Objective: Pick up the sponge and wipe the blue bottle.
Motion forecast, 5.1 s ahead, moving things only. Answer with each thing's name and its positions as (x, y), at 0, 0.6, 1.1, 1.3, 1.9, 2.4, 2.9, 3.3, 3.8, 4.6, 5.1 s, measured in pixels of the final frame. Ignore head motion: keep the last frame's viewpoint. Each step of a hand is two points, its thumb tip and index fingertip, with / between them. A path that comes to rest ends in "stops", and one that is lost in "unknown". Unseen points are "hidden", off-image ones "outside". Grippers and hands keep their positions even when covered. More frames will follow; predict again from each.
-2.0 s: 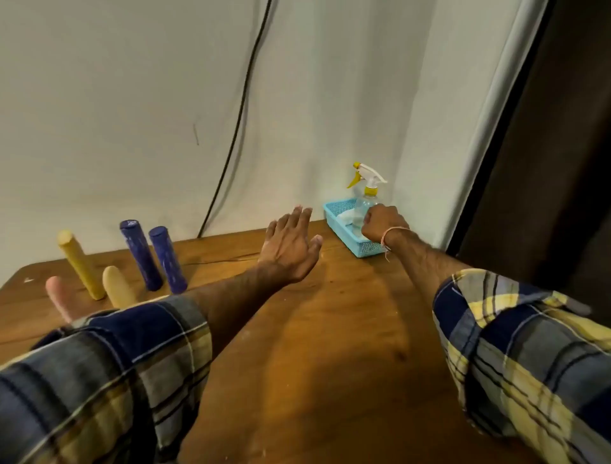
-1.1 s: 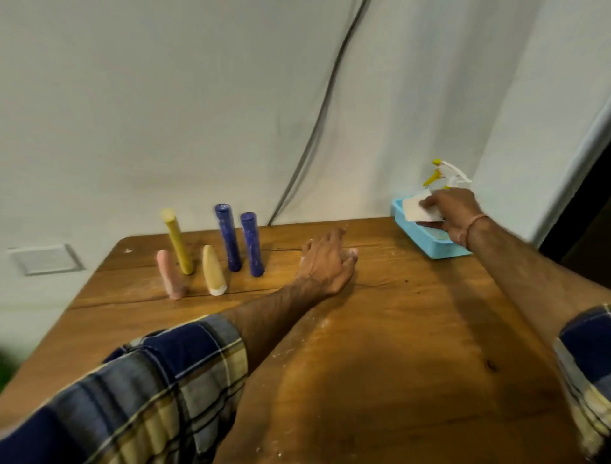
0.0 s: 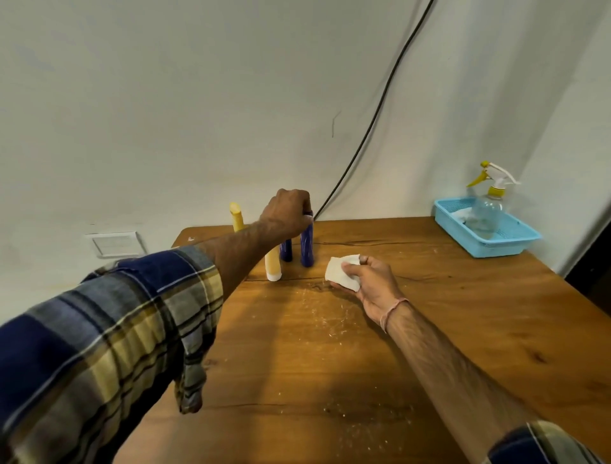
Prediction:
white wiping pad: (342, 272) (392, 298) (394, 306) (375, 315) (394, 305) (356, 322) (383, 303) (379, 304) (354, 312) (361, 309) (347, 319)
blue bottle: (306, 243) (339, 297) (354, 305) (353, 307) (359, 308) (355, 306) (359, 309) (358, 311) (343, 315) (350, 312) (335, 310)
left hand: (309, 218)/(308, 209) (309, 305)/(306, 291) (331, 325)/(321, 309) (330, 324)/(321, 309) (332, 326)/(323, 310) (335, 331)/(326, 313) (334, 331)/(327, 313) (335, 332)/(328, 312) (336, 332)/(327, 311) (342, 332)/(331, 310) (343, 327)/(330, 309)
right hand: (341, 267)/(346, 258) (391, 301)/(384, 289) (404, 313)/(394, 296) (389, 322)/(369, 308) (404, 315)/(384, 297) (380, 328)/(355, 313) (394, 312)/(381, 292) (388, 313)/(372, 293) (374, 318)/(353, 301) (377, 316)/(361, 298) (361, 325)/(344, 309)

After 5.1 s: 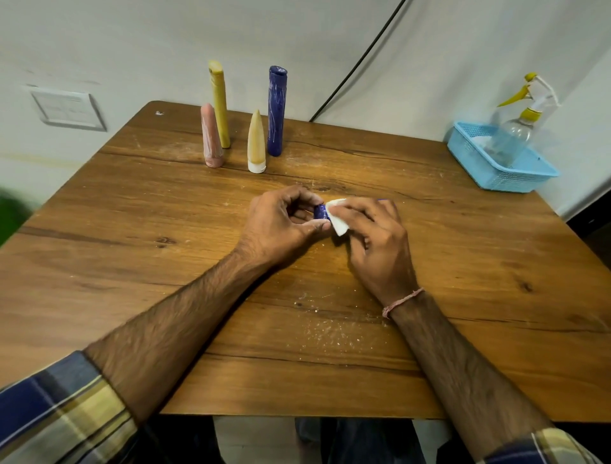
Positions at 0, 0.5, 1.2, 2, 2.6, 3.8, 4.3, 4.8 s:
white wiping pad: (337, 217) (348, 214) (356, 212) (360, 207) (356, 211) (363, 204) (338, 210) (358, 207)
blue bottle: (323, 211) (333, 213) (338, 212) (341, 207) (339, 211) (344, 209) (357, 198) (344, 213)
right hand: (352, 227)/(336, 205) (364, 223)/(350, 201) (368, 221)/(356, 198) (370, 218)/(355, 193) (379, 221)/(365, 197) (372, 215)/(359, 191) (358, 219)/(342, 197) (370, 216)/(353, 194)

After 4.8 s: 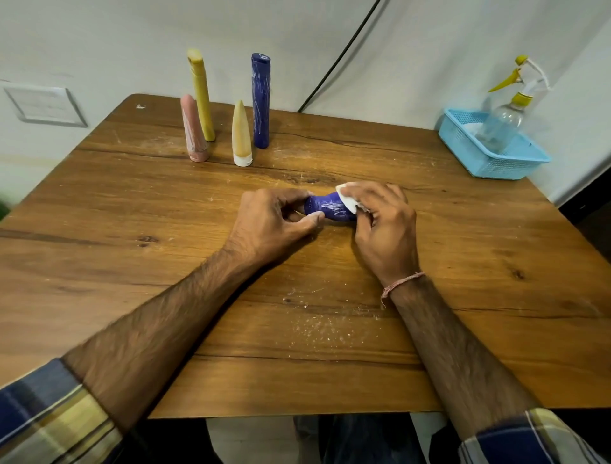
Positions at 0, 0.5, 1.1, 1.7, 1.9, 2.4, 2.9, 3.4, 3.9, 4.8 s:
white wiping pad: (347, 199) (324, 210) (320, 211) (366, 195) (361, 202) (361, 200) (349, 204) (359, 195) (317, 200) (355, 190)
blue bottle: (332, 206) (346, 192) (344, 193) (340, 203) (338, 203) (337, 203) (330, 203) (332, 199) (334, 184) (333, 197)
left hand: (321, 213)/(316, 196) (319, 213)/(312, 183) (324, 214)/(316, 193) (314, 215)/(308, 185) (313, 215)/(307, 188) (313, 215)/(309, 190) (310, 209)/(307, 190) (309, 206)/(302, 191) (316, 219)/(302, 189) (300, 192)/(298, 194)
right hand: (360, 207)/(341, 185) (344, 214)/(326, 195) (338, 219)/(321, 199) (381, 204)/(369, 182) (380, 212)/(363, 190) (366, 212)/(353, 191) (366, 213)/(350, 191) (364, 205)/(352, 184) (331, 209)/(317, 186) (372, 201)/(364, 174)

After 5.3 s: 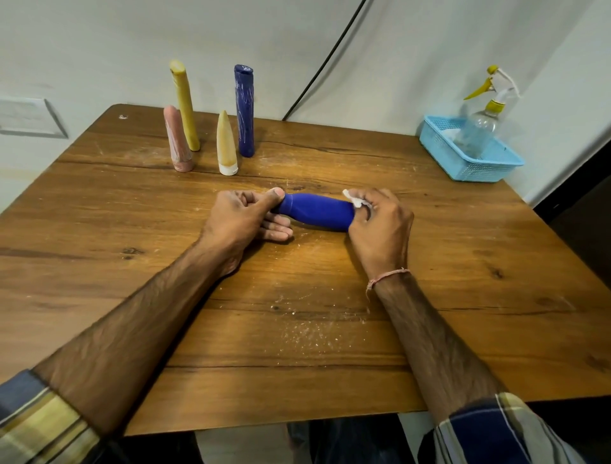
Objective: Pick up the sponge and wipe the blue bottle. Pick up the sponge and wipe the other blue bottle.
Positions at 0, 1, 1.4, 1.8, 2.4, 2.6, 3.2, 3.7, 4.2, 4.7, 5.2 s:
white wiping pad: (355, 200) (315, 204) (315, 181) (346, 183) (368, 184) (367, 179) (360, 184) (357, 185) (354, 193) (352, 195) (369, 182)
blue bottle: (319, 211) (297, 202) (304, 200) (315, 204) (300, 156) (319, 120) (342, 113) stops
blue bottle: (244, 111) (244, 111) (244, 111) (244, 111) (244, 111) (244, 111) (244, 111) (244, 111) (244, 111) (248, 115) (324, 174)
left hand: (278, 193)/(278, 200) (310, 208)/(293, 196) (318, 199)/(300, 186) (319, 195)/(301, 176) (323, 127)/(311, 93) (333, 88)/(328, 63) (346, 92)/(349, 75) (342, 88)/(344, 58) (234, 92)/(232, 75) (248, 78)/(240, 65) (324, 167)/(324, 94)
right hand: (362, 206)/(356, 185) (329, 208)/(311, 182) (329, 187)/(312, 164) (368, 185)/(344, 176) (372, 186)/(372, 159) (368, 177)/(374, 161) (361, 180)/(365, 165) (359, 181)/(361, 166) (355, 188)/(355, 175) (354, 191)/(352, 177) (370, 176)/(373, 162)

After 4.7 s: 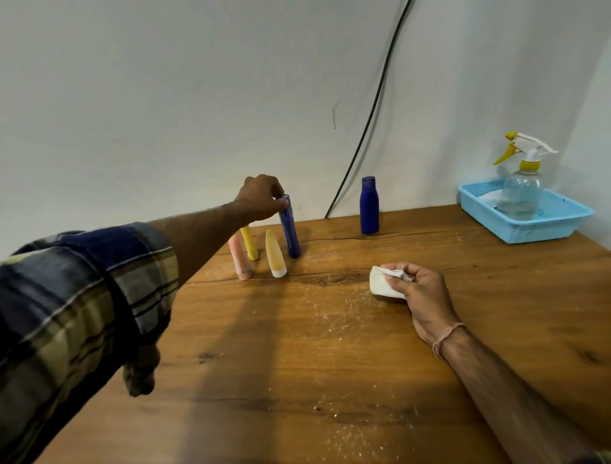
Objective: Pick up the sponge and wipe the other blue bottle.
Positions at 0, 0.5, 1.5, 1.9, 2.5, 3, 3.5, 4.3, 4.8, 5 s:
white wiping pad: (386, 282) (394, 271) (360, 298) (357, 307) (351, 302) (399, 306) (347, 337) (358, 339) (364, 318) (324, 349)
blue bottle: (288, 228) (345, 273) (368, 320) (366, 323) (368, 326) (355, 319) (341, 328) (356, 325) (351, 333) (362, 324)
left hand: (284, 203)/(278, 195) (342, 269)/(330, 215) (366, 304)/(330, 266) (357, 309)/(321, 272) (352, 313)/(316, 291) (327, 337)/(304, 293) (326, 356)/(315, 333) (323, 361)/(319, 339) (323, 356)/(316, 336) (327, 356)/(305, 329)
right hand: (387, 278)/(382, 266) (393, 266)/(393, 252) (363, 299)/(347, 278) (360, 311)/(345, 288) (355, 304)/(343, 288) (398, 305)/(389, 279) (378, 346)/(347, 330) (390, 349)/(354, 330) (377, 328)/(354, 306) (354, 361)/(324, 341)

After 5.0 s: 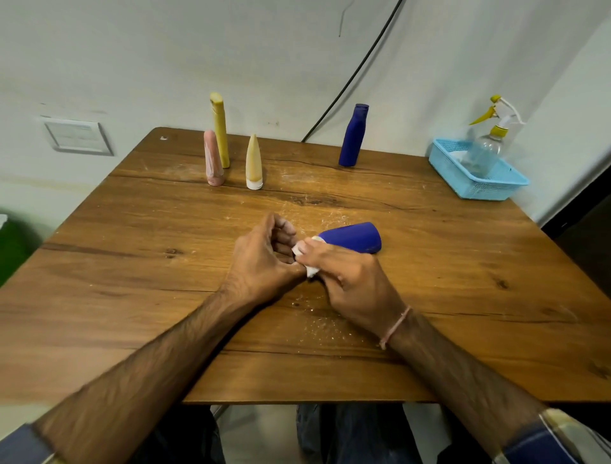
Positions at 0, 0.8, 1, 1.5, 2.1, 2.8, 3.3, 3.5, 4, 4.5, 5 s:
white wiping pad: (307, 256) (322, 255) (306, 249) (328, 248) (345, 223) (321, 229) (306, 239) (294, 247) (321, 232) (328, 225) (345, 213)
blue bottle: (344, 240) (341, 238) (343, 237) (338, 240) (327, 233) (329, 226) (331, 227) (329, 229) (328, 229) stops
left hand: (310, 262)/(293, 236) (307, 253)/(296, 241) (308, 254)/(294, 241) (305, 254)/(296, 243) (300, 235)/(295, 233) (290, 236)/(294, 237) (287, 232)/(292, 238) (287, 233)/(292, 238) (287, 232)/(291, 243) stops
right hand: (334, 269)/(310, 249) (337, 258)/(322, 234) (319, 258)/(304, 232) (360, 263)/(332, 233) (364, 242)/(351, 210) (332, 255)/(309, 234) (332, 252)/(308, 232) (315, 263)/(291, 248) (331, 253)/(310, 236) (347, 236)/(328, 219) (348, 219)/(333, 205)

